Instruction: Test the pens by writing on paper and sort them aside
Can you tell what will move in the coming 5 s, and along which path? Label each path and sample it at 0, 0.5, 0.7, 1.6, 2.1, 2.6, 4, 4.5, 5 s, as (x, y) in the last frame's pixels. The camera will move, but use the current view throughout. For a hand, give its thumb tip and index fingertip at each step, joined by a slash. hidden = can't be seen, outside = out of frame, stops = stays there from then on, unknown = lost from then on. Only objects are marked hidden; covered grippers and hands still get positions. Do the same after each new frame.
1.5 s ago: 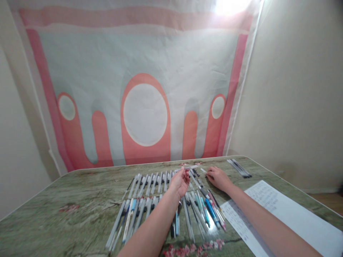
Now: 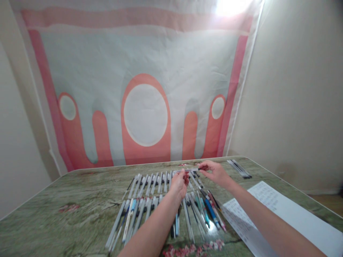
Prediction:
right hand: (202, 171)/(199, 168) (202, 171)/(200, 168) (201, 171)/(199, 168) (201, 169)/(199, 171) (201, 170)/(200, 169) (201, 169)/(200, 170) (202, 169)/(201, 173) (203, 165)/(202, 173) (202, 166)/(204, 175)

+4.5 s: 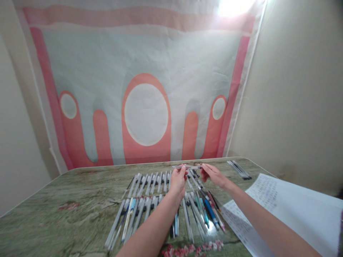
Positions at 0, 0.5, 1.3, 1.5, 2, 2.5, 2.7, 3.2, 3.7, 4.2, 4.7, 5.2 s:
clear gel pen with black end: (188, 167) (190, 167) (211, 162) (216, 156) (245, 161) (307, 195) (308, 196) (307, 195) (306, 194) (213, 170) (211, 172) (208, 174)
left hand: (185, 166)/(185, 167) (187, 166)/(187, 167) (218, 182)/(223, 184) (266, 248)/(263, 230) outside outside outside outside outside outside outside (205, 173)/(203, 170)
right hand: (203, 165)/(202, 173) (202, 166)/(204, 176) (212, 158)/(203, 161) (216, 155)/(211, 156) (238, 164)/(235, 165) (292, 196)/(292, 198) (293, 197)/(293, 199) (293, 197)/(293, 200) (287, 192)/(289, 195) (209, 169)/(208, 166) (207, 172)/(206, 168) (205, 171)/(202, 169)

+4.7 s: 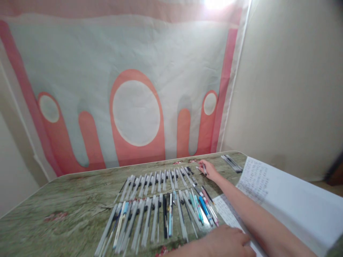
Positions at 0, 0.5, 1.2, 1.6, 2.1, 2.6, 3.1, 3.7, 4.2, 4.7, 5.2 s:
clear gel pen with black end: (204, 169) (202, 172) (202, 174) (202, 173) (199, 172) (196, 170) (198, 165) (204, 161) stops
left hand: outside (195, 172)/(194, 169) (188, 174)/(187, 173) (189, 176)/(188, 175) (191, 174)/(192, 172) (186, 167)/(187, 170) (186, 167)/(187, 168) (183, 163)/(185, 165) unknown

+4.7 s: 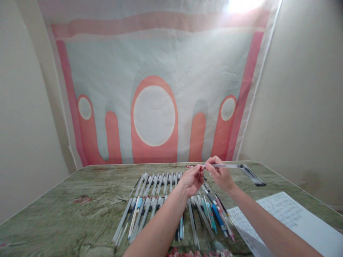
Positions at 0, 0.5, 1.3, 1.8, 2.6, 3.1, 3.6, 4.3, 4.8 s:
clear gel pen with black end: (223, 166) (223, 166) (221, 176) (218, 173) (219, 179) (217, 179) (215, 178) (204, 171) (199, 166)
clear pen cap: hidden hidden (214, 176) (204, 167) (194, 169) (197, 169) (197, 167) (191, 162) (186, 160)
left hand: (200, 165)/(203, 169) (200, 166)/(201, 168) (195, 166)/(197, 168) (200, 170)/(198, 169) (192, 167)/(194, 168) (196, 167)/(195, 168) (202, 170)/(194, 165) (197, 166)/(189, 159) (192, 163)/(184, 157)
right hand: (208, 165)/(209, 167) (207, 165)/(208, 168) (214, 175)/(212, 169) (209, 170)/(206, 165) (207, 172)/(199, 171) (206, 172)/(201, 169) (204, 175)/(201, 167) (204, 179)/(200, 176) (202, 175)/(199, 172)

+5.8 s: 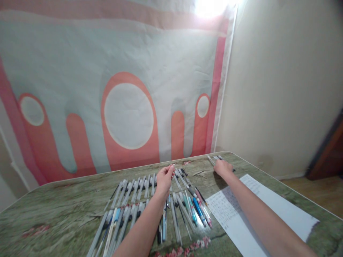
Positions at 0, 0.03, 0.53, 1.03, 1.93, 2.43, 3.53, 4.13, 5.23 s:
pink pen barrel: (200, 195) (200, 195) (200, 195) (200, 195) (203, 198) (203, 198) (195, 181) (193, 178) (195, 164)
left hand: (174, 166)/(175, 169) (174, 166)/(175, 169) (175, 166)/(176, 171) (174, 166)/(176, 171) (175, 166)/(179, 171) (176, 166)/(180, 172) (191, 175)/(192, 178) (195, 179)/(192, 179) (195, 181)/(192, 179)

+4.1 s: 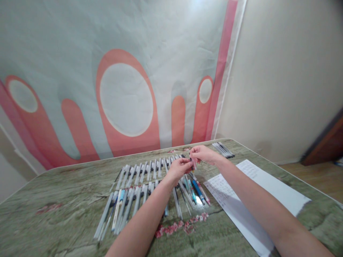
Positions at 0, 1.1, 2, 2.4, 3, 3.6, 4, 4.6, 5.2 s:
pink pen barrel: (193, 161) (195, 148) (189, 150) (188, 152) (178, 155) stops
white and pink pen: (204, 193) (204, 193) (204, 193) (204, 193) (204, 192) (208, 193) (206, 179) (199, 168) (196, 165)
left hand: (195, 163)/(192, 163) (194, 164)/(192, 163) (193, 162)/(191, 161) (192, 160)/(192, 160) (181, 157)/(180, 156) stops
right hand: (191, 157)/(192, 158) (198, 139)/(198, 141) (192, 149)/(193, 149) (190, 151)/(193, 154) (200, 184)/(207, 183) (205, 187)/(208, 188) (205, 175)/(205, 176) (196, 166)/(194, 164) (192, 164)/(192, 163)

